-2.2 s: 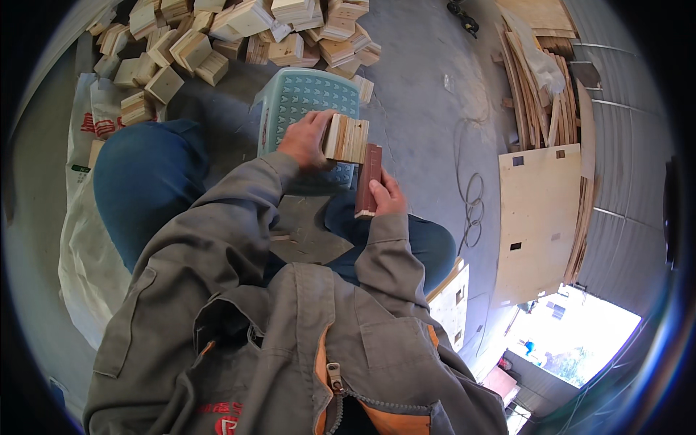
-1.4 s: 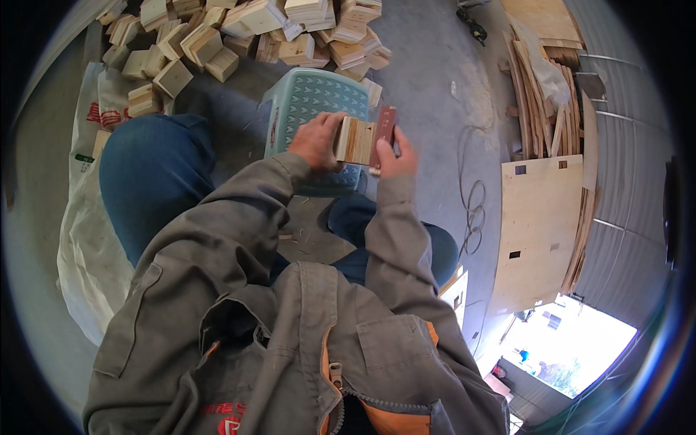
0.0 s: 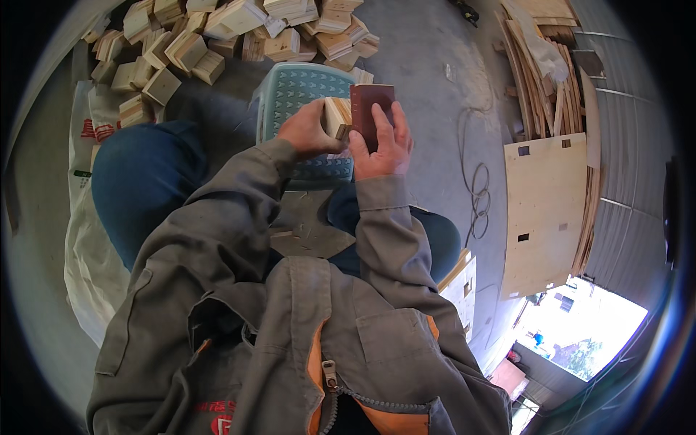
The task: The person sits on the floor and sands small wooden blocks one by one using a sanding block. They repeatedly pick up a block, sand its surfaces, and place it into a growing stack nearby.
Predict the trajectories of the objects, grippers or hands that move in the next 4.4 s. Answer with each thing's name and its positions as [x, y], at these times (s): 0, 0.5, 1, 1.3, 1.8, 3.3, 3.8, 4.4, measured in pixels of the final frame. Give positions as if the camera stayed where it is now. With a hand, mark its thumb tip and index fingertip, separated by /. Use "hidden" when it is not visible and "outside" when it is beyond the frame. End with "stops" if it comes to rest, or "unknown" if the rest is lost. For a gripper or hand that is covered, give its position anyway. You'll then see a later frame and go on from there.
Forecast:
layered plywood block: [338, 117] [347, 117] [339, 120] [348, 117] [348, 123] [332, 105] [330, 113] [343, 126]
reddish-brown sanding block: [372, 115] [375, 151] [371, 132] [372, 154] [384, 149] [353, 157] [324, 160] [340, 155]
left hand: [342, 144]/[329, 106] [341, 146]/[332, 107] [341, 149]/[333, 108] [340, 148]/[332, 107] [340, 146]/[331, 107] [325, 115]/[325, 100] [328, 123]/[329, 103] [328, 156]/[332, 95]
right hand: [355, 138]/[375, 109] [359, 176]/[375, 148] [351, 157]/[364, 130] [354, 178]/[364, 154] [365, 172]/[384, 147] [342, 172]/[365, 148] [339, 160]/[357, 144] [378, 160]/[389, 144]

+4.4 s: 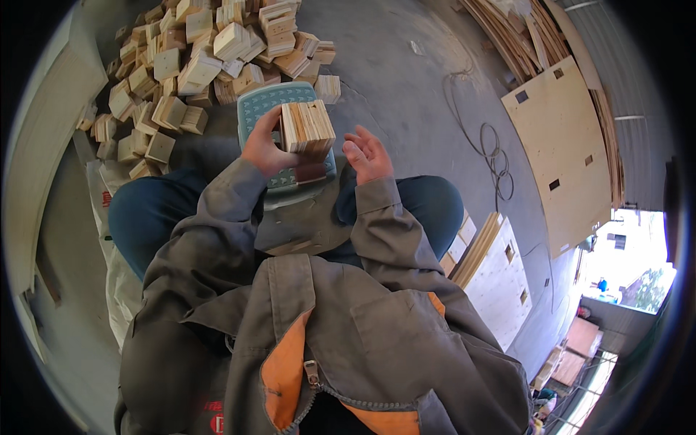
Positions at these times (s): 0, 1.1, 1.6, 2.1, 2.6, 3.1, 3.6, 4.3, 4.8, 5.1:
layered plywood block: [307, 127] [320, 163] [448, 134] [434, 190] [430, 199] [409, 204] [394, 221] stops
left hand: [302, 156]/[288, 105] [307, 174]/[318, 136] [269, 136]/[271, 129] [267, 147]/[267, 140] [271, 147]/[270, 141] [265, 145]/[264, 139] [260, 145]/[259, 139] stops
right hand: [345, 145]/[358, 128] [330, 174]/[356, 134] [473, 154]/[463, 139] [456, 200]/[430, 193] [445, 214]/[421, 197] [425, 209]/[409, 213] [392, 218]/[412, 225] [386, 217]/[406, 220] [373, 217]/[385, 217] [374, 217]/[387, 214]

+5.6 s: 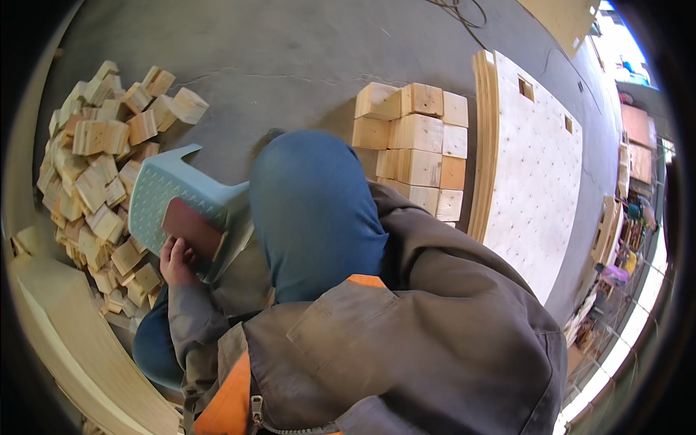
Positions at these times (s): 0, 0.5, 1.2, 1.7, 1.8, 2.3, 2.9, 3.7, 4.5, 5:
reddish-brown sanding block: [194, 228] [194, 228] [194, 228] [190, 222] [191, 221] [191, 218] [179, 224] [176, 223] [167, 229] [155, 232]
teal plastic stool: [176, 214] [176, 214] [176, 214] [176, 214] [176, 214] [183, 209] [184, 201] [162, 195] [144, 214] [144, 214]
low wooden seat: hidden [281, 274] [281, 274] [281, 274] [281, 274] [281, 274] [281, 274] [281, 274] [281, 274] [290, 260]
left hand: [177, 241]/[175, 233] [186, 228]/[180, 220] [165, 244]/[164, 237] [174, 243]/[166, 237] [175, 243]/[166, 237] [174, 242]/[163, 250] [171, 235]/[181, 233] [147, 231]/[157, 230] [164, 253]/[161, 246] [320, 278]/[321, 279]
right hand: [363, 168]/[372, 151] [386, 111]/[390, 88] [198, 225]/[174, 168] [212, 237]/[189, 191] [212, 237]/[190, 192] [211, 239]/[189, 196] [200, 243]/[180, 197] [198, 243]/[176, 196] [188, 245]/[165, 196] [172, 253]/[160, 185]

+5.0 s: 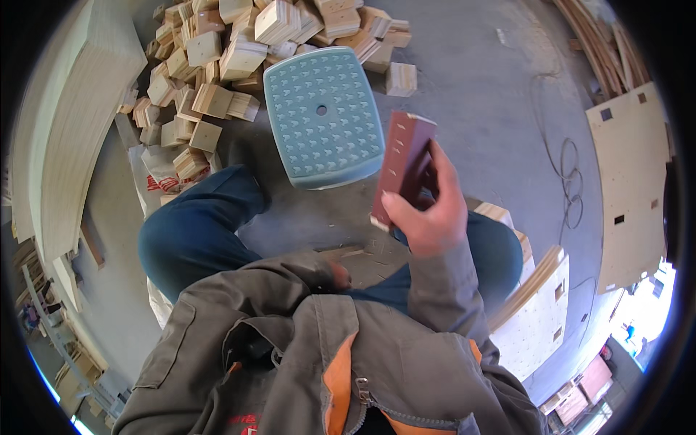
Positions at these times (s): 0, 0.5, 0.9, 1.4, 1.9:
reddish-brown sanding block: [403, 170] [429, 110] [375, 135] [349, 151] [342, 130]
low wooden seat: [341, 256] [336, 235] [348, 238] [328, 247] [323, 242]
left hand: [350, 290]/[345, 288] [332, 273]/[328, 267] [342, 247]/[340, 234] [347, 234]/[351, 204] [328, 223]/[329, 197]
right hand: [393, 197]/[431, 145] [411, 141]/[451, 94] [367, 155]/[404, 106] [351, 177]/[378, 127] [338, 159]/[358, 114]

